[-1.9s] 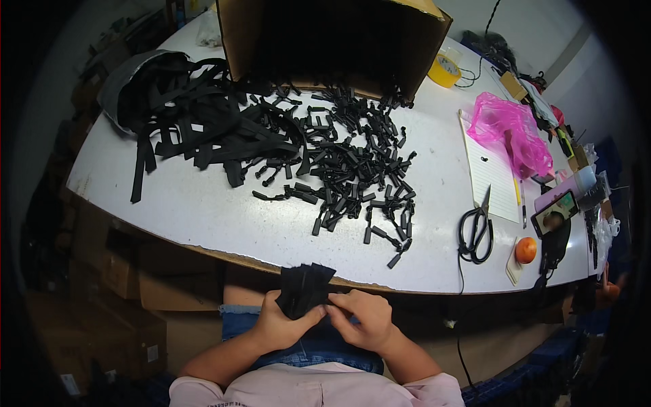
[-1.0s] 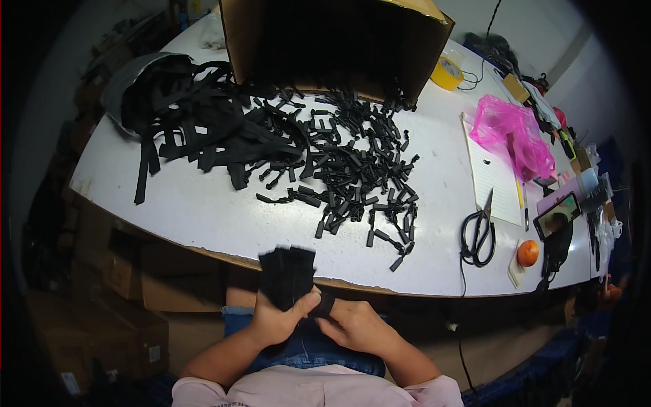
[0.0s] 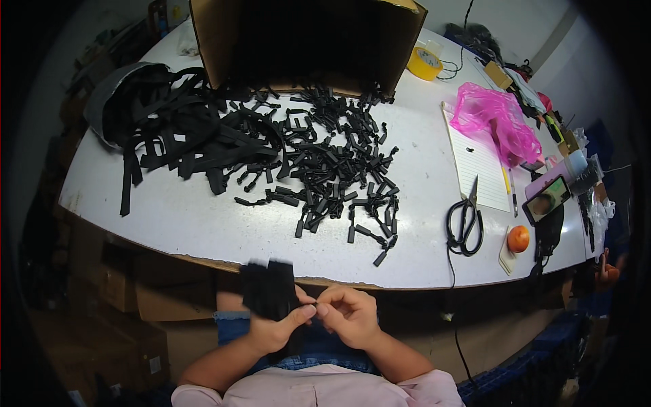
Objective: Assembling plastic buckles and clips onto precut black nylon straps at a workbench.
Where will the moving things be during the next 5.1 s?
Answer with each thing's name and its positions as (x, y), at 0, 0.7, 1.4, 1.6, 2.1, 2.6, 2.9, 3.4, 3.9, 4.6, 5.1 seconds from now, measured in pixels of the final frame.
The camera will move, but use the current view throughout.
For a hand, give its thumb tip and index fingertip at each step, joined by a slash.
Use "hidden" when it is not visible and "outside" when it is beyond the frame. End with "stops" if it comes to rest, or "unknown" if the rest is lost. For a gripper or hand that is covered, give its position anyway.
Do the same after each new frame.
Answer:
bundle of black nylon straps: (271, 290) (282, 279) (272, 285) (272, 286) (278, 286) (286, 293) (279, 288) (285, 272) (271, 283) (275, 274) (273, 277)
black plastic clip with pull tab: (369, 234) (367, 238) (317, 290) (318, 290) hidden hidden hidden hidden hidden hidden hidden
left hand: (313, 309)/(309, 296) (317, 303)/(314, 293) (313, 302)/(310, 284) (311, 303)/(309, 284) (314, 305)/(314, 291) (313, 309)/(315, 296) (311, 306)/(309, 298) (300, 297)/(302, 281) (309, 306)/(302, 294) (306, 294)/(304, 284) (310, 293)/(305, 283)
right hand: (320, 308)/(318, 305) (378, 255)/(380, 248) (321, 303)/(325, 291) (322, 301)/(326, 294) (321, 302)/(324, 300) (322, 307)/(321, 307) (321, 304)/(325, 298) (300, 304)/(296, 289) (317, 303)/(316, 298) (374, 218)/(377, 215) (337, 274)/(336, 267)

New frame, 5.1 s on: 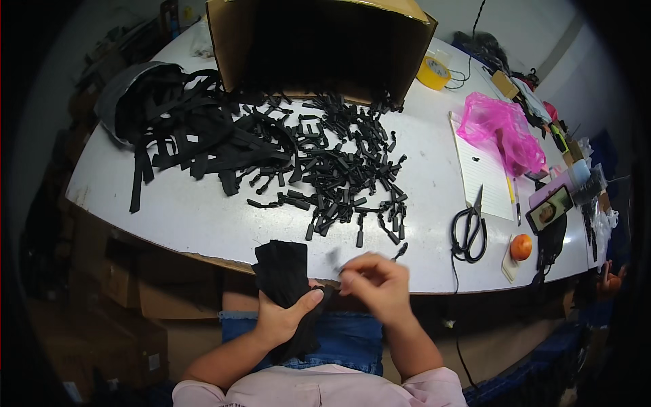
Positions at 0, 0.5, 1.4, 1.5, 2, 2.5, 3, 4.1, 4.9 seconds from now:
bundle of black nylon straps: (283, 278) (296, 288) (283, 283) (284, 283) (283, 285) (289, 272) (275, 295) (291, 280) (282, 282)
black plastic clip with pull tab: (336, 264) (326, 287) (326, 297) (326, 297) hidden hidden hidden hidden hidden
black plastic clip with pull tab: (360, 231) (360, 231) (360, 231) (360, 231) (360, 231) (360, 231) (360, 231) (331, 268) (325, 284)
left hand: (318, 295)/(314, 285) (322, 301)/(321, 290) (318, 302)/(320, 287) (318, 302)/(320, 287) (316, 302)/(317, 295) (311, 300)/(312, 286) (313, 307)/(308, 299) (322, 295)/(321, 285) (319, 294)/(318, 280)
right hand: (346, 276)/(345, 269) (334, 297)/(333, 288) (328, 302)/(327, 299) (327, 303)/(326, 300) (325, 307)/(328, 300) (313, 301)/(313, 288) (322, 303)/(318, 304) (349, 274)/(349, 268) (328, 294)/(330, 287)

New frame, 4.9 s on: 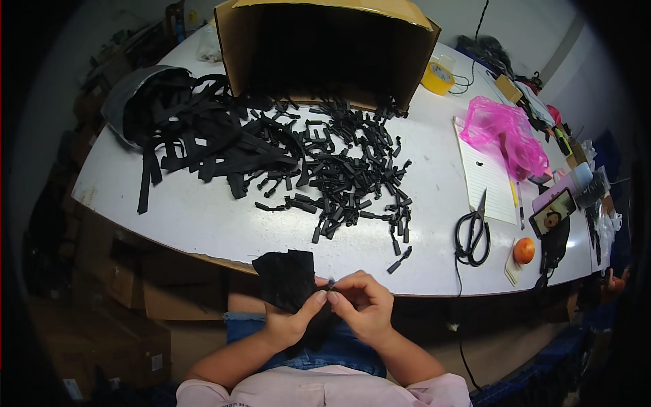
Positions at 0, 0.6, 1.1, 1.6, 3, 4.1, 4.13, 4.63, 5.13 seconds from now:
bundle of black nylon straps: (288, 284) (288, 281) (293, 282) (289, 282) (300, 335) (244, 272) (243, 272) (262, 275) (275, 265)
black plastic clip with pull tab: hidden hidden hidden hidden hidden (351, 225) (351, 224) (361, 226) (362, 215)
left hand: (324, 296)/(323, 282) (321, 299)/(323, 284) (322, 300)/(326, 285) (320, 302)/(320, 291) (320, 314)/(321, 306) (269, 288)/(269, 278) (269, 289)/(269, 278) (292, 298)/(289, 286) (301, 289)/(302, 279)
right hand: (333, 296)/(335, 289) (330, 299)/(330, 296) (330, 301)/(331, 298) (330, 304)/(331, 300) (330, 307)/(321, 306) (353, 230)/(353, 217) (352, 232)/(354, 219) (358, 232)/(358, 221) (366, 223)/(367, 215)

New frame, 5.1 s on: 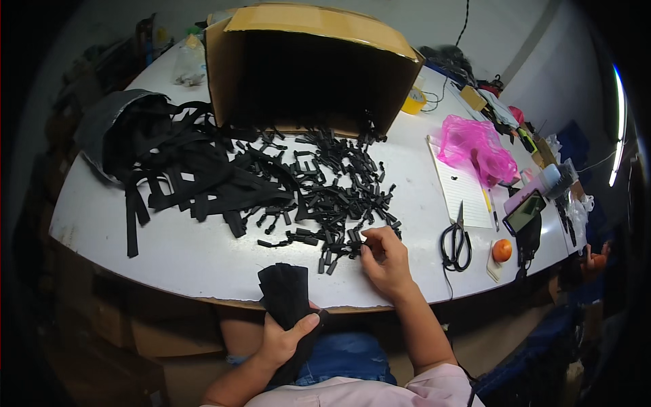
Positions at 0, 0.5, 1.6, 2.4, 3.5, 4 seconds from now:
bundle of black nylon straps: (287, 298) (304, 309) (300, 316) (309, 314) (291, 298) (320, 305)
black plastic clip with pull tab: (359, 241) (336, 302) (340, 313) hidden hidden hidden
left hand: (316, 317)/(314, 308) (335, 317)/(333, 308) (336, 323)/(331, 311) (339, 328)/(337, 314) (318, 311)/(315, 306) (336, 325)/(328, 309)
right hand: (363, 248)/(365, 240) (346, 313)/(347, 307) (345, 322)/(347, 316) (345, 322)/(346, 322) (325, 353)/(333, 345) (324, 331)/(338, 323)

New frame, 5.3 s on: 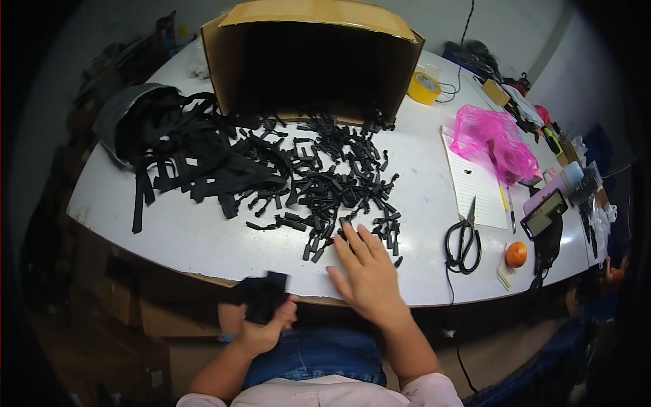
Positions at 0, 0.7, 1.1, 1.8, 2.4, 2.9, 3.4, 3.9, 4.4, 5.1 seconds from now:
bundle of black nylon straps: (262, 299) (287, 301) (293, 346) (279, 290) (281, 291) (292, 289) (290, 293) (294, 295) stops
black plastic clip with pull tab: hidden hidden hidden hidden (373, 236) (329, 290) (322, 293) stops
left hand: (292, 308)/(292, 300) (317, 324)/(316, 310) (323, 330)/(320, 323) (307, 311)/(305, 301) (312, 313)/(309, 304) (323, 304)/(322, 296) (321, 309)/(319, 299) (322, 311)/(322, 301) stops
right hand: (337, 267)/(342, 236) (329, 326)/(329, 321) (327, 321)/(322, 323) (359, 268)/(363, 262) (387, 244)/(386, 236) (340, 298)/(337, 289) (334, 307)/(332, 291) (337, 310)/(333, 293) stops

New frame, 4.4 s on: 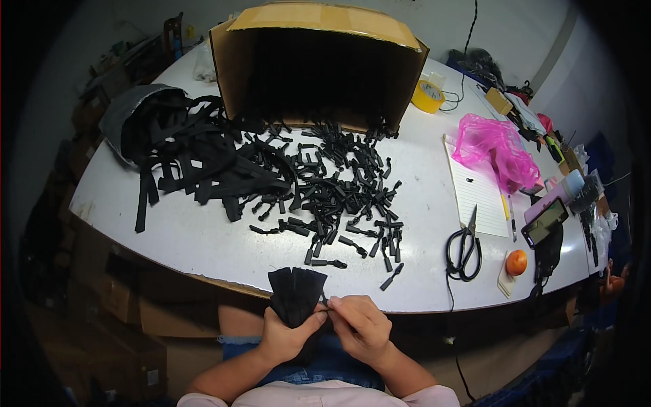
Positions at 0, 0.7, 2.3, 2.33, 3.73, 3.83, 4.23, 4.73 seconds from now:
bundle of black nylon straps: (296, 298) (295, 299) (289, 302) (290, 303) (287, 314) (291, 319) (281, 289) (274, 300)
left hand: (322, 313)/(324, 306) (322, 313)/(324, 306) (317, 321)/(321, 309) (317, 322)/(321, 309) (311, 326)/(313, 315) (312, 324)/(312, 317) (299, 311)/(302, 308) (307, 324)/(303, 311)
right hand: (334, 313)/(333, 302) (333, 312)/(335, 302) (331, 321)/(334, 320) (331, 321)/(334, 320) (319, 329)/(322, 323) (319, 330)/(321, 322) (303, 325)/(305, 309) (315, 322)/(313, 321)

